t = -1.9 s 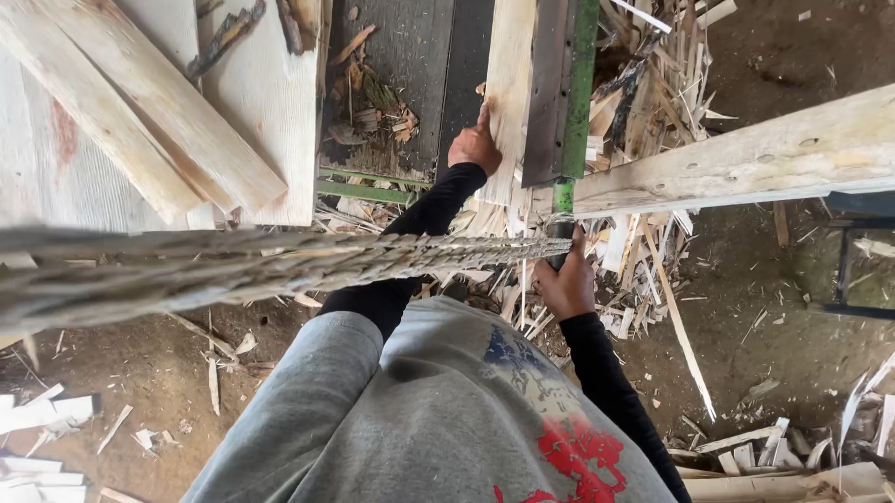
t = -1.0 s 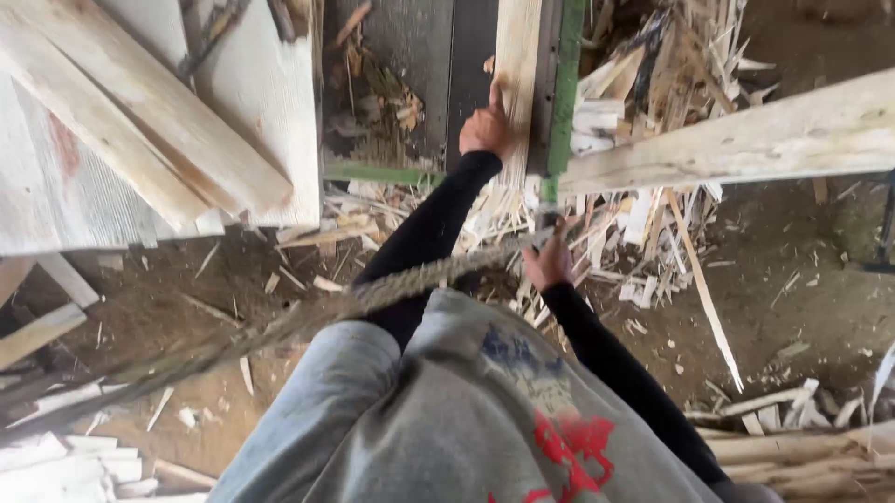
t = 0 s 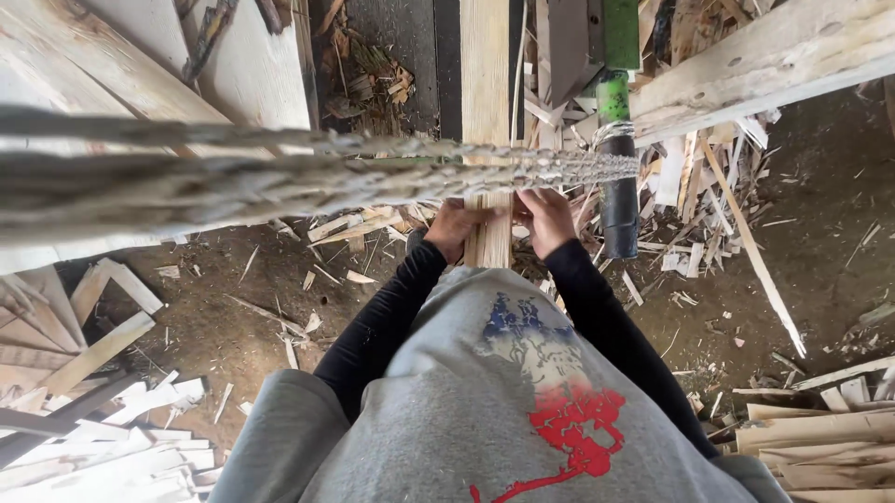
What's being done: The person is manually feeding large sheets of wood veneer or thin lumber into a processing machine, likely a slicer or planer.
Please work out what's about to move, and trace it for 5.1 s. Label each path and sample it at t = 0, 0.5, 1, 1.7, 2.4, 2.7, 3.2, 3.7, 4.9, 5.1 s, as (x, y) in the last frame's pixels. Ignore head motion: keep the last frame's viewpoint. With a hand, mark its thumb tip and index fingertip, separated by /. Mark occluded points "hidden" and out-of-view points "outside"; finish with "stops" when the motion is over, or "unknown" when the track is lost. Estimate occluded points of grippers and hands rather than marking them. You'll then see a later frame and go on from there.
bundle of narrow veneer strips: (485, 119) (488, 120) (467, 88) (448, 56) (150, 81) (82, 100) (100, 108) (36, 69) (146, 178) (179, 185)
stack of stained veneer strips: (112, 77) (112, 77) (112, 77) (112, 77) (112, 77) outside outside outside (62, 188) (108, 192)
left hand: (468, 227)/(493, 205) (502, 208)/(493, 214) (471, 205)/(474, 198) (420, 207)/(430, 205) (214, 203)/(217, 198) (171, 177)/(122, 173) (161, 191)/(160, 200) (141, 198)/(144, 193) (130, 214)/(194, 170) (152, 214)/(218, 176)
right hand: (524, 191)/(520, 193) (523, 185)/(523, 188) (549, 248)/(570, 258) (439, 273)/(438, 266) (272, 263)/(254, 227) (215, 210)/(204, 170) (227, 195)/(233, 158) (111, 139)/(117, 129) (352, 311)/(344, 265) (385, 315)/(377, 277)

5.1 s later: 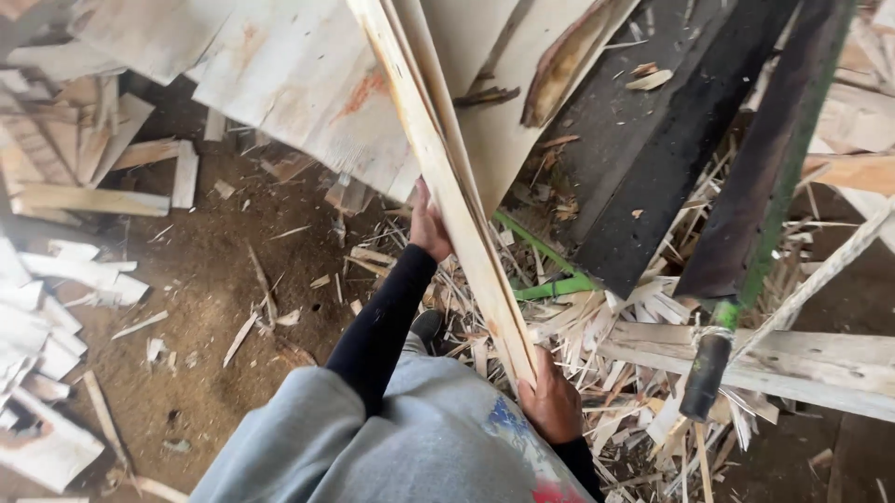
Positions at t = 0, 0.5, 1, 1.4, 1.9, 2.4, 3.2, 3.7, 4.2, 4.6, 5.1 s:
bundle of narrow veneer strips: (450, 182) (440, 206) (316, 193) outside stops
stack of stained veneer strips: (441, 161) (439, 185) (297, 176) outside stops
large veneer sheet with red stain: (308, 70) (308, 70) (308, 70) (308, 70) (308, 70) (308, 70) (308, 70) (308, 70) (394, 30) (401, 31) (394, 16)
small dark bark piece: (487, 98) (487, 98) (487, 98) (487, 98) (487, 98) (487, 98) (487, 98) (553, 159) (552, 147) hidden hidden
left hand: (414, 184)/(462, 192) (453, 240)/(463, 225) (328, 211)/(334, 205) outside (356, 259)/(359, 252) (365, 192)/(349, 160) (367, 218)/(373, 164) (339, 188)/(309, 144) (306, 182)/(308, 187) (301, 179)/(306, 186) (301, 170)/(310, 173)
right hand: (522, 381)/(538, 349) (538, 451)/(543, 431) (524, 372)/(527, 366) (227, 94)/(236, 88) (364, 264)/(363, 254) (438, 248)/(449, 231) (497, 205)/(531, 198) (512, 175)/(539, 173) (535, 177)/(543, 168) (754, 241)/(784, 255) (504, 201)/(509, 200)

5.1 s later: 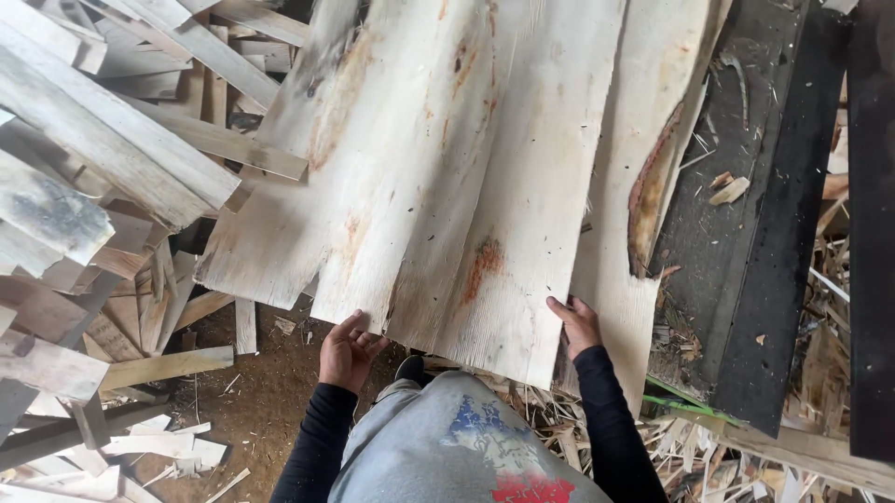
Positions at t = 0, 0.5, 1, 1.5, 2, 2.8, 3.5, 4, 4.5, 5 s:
large veneer sheet with red stain: (427, 168) (446, 179) (516, 206) (527, 229) (524, 233) (552, 244) (564, 253) (584, 252) (575, 255) (512, 233)
left hand: (353, 314)/(361, 313) (398, 321)/(408, 325) (424, 353)/(436, 357) (372, 284)/(347, 261) (348, 258)/(318, 244) (439, 298)/(437, 277) (496, 327)/(488, 318) (540, 343)/(536, 335) (501, 318)/(489, 318) (321, 251)/(318, 237)
right hand: (551, 300)/(551, 293) (587, 276)/(589, 265) (664, 366)/(663, 361) (632, 372)/(650, 370) (535, 356)/(572, 327) (531, 358)/(563, 319) (524, 353)/(556, 314) (530, 349)/(557, 315) (523, 352)/(556, 313) (517, 350)/(552, 312)

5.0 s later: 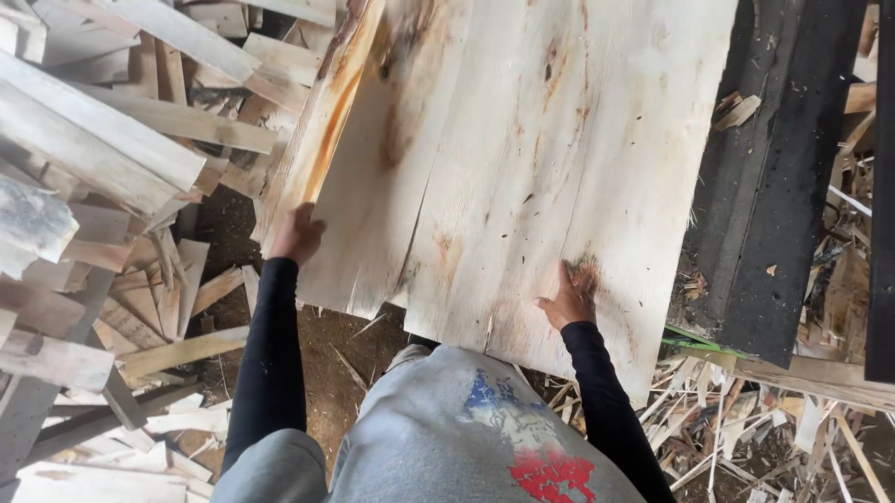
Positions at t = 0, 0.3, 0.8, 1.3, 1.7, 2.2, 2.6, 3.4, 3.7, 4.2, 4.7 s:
green cutter blade lever with black handle: (882, 251) (882, 251) (882, 251) (882, 251) (882, 251) (882, 251) (882, 251) outside outside outside (867, 245)
large veneer sheet with red stain: (503, 175) (526, 178) (587, 205) (643, 245) (727, 278) (679, 217) (686, 224) (705, 269) (665, 255) (665, 270) (651, 274)
left hand: (322, 223)/(317, 209) (333, 219)/(322, 206) (375, 304)/(370, 306) (460, 317)/(476, 321) (484, 315)/(493, 301) (516, 353)/(520, 338) (504, 348)/(500, 343) (555, 385)/(582, 363) (559, 361)/(578, 345) (559, 376)/(579, 356) (581, 342)/(581, 335)
right hand: (534, 300)/(567, 258) (536, 303)/(569, 263) (649, 361)/(691, 357) (653, 333)/(643, 322) (684, 354)/(680, 365) (662, 378)/(677, 380) (641, 384)/(630, 370) (894, 427)/(854, 410) (884, 434)/(890, 422) (868, 438)/(879, 424) (786, 422)/(806, 408)

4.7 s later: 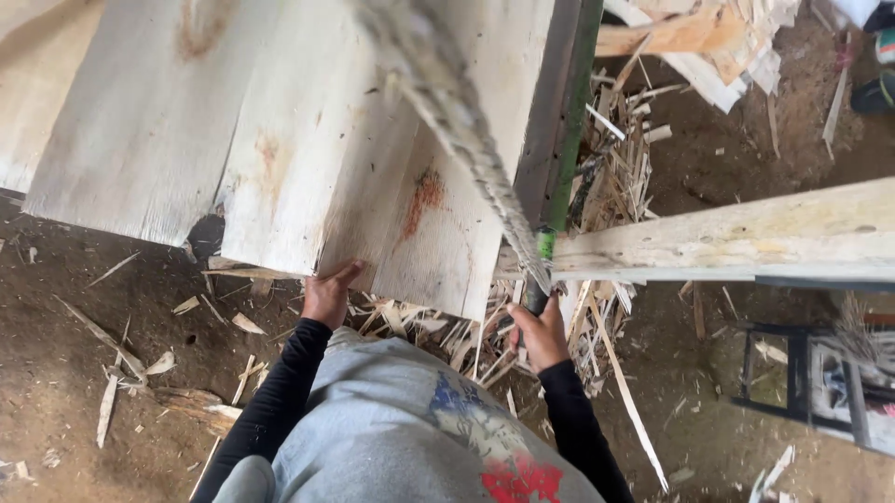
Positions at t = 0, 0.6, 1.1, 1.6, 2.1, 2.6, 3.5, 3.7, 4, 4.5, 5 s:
green cutter blade lever with black handle: (562, 147) (551, 163) (564, 149) (542, 163) (560, 169) (552, 171) (540, 170) (551, 171) (553, 185) (550, 190) (564, 175)
large veneer sheet with red stain: (301, 133) (306, 118) (310, 104) (343, 95) (350, 92) (379, 72) (379, 72) (379, 72) (362, 101) (352, 122) (380, 132)
left hand: (359, 265)/(360, 259) (371, 239)/(380, 218) (379, 206)/(383, 205) (376, 210)/(386, 199) (390, 217)/(395, 194) (543, 276)/(563, 262) (543, 292)/(548, 282) (441, 248)/(441, 256) (416, 225)/(421, 234) (386, 270)/(385, 277) (396, 321)/(405, 327)
right hand: (512, 308)/(531, 295) (525, 302)/(551, 282) (528, 301)/(551, 286) (497, 302)/(528, 284) (514, 304)/(539, 286) (515, 307)/(536, 289) (503, 316)/(523, 295) (520, 320)/(531, 298) (528, 304)/(532, 299) (547, 306)/(540, 286) (490, 298)/(484, 292)

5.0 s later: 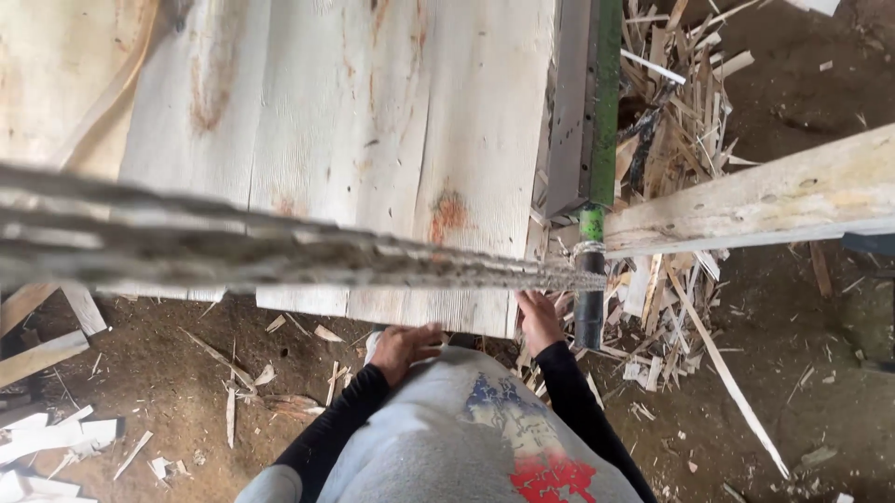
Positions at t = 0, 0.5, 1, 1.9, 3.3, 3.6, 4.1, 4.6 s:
green cutter blade lever with black handle: (590, 140) (584, 106) (584, 101) (563, 113) (572, 127) (566, 121) (556, 128) (533, 125)
large veneer sheet with red stain: (343, 154) (331, 126) (330, 136) (359, 65) (358, 116) (325, 133) (330, 95) (357, 48)
left hand: (427, 324)/(439, 327) (393, 302)/(393, 296) (382, 339)/(399, 318) (376, 297)/(372, 283) (405, 275)/(408, 279) (395, 255)/(414, 250) (409, 210)/(418, 209) (378, 217)/(384, 212)
right hand: (524, 288)/(521, 281) (579, 283)/(574, 272) (565, 291)/(575, 258) (534, 309)/(551, 261) (542, 311)/(552, 284) (546, 305)/(561, 278) (526, 299)/(547, 269) (498, 302)/(527, 283)

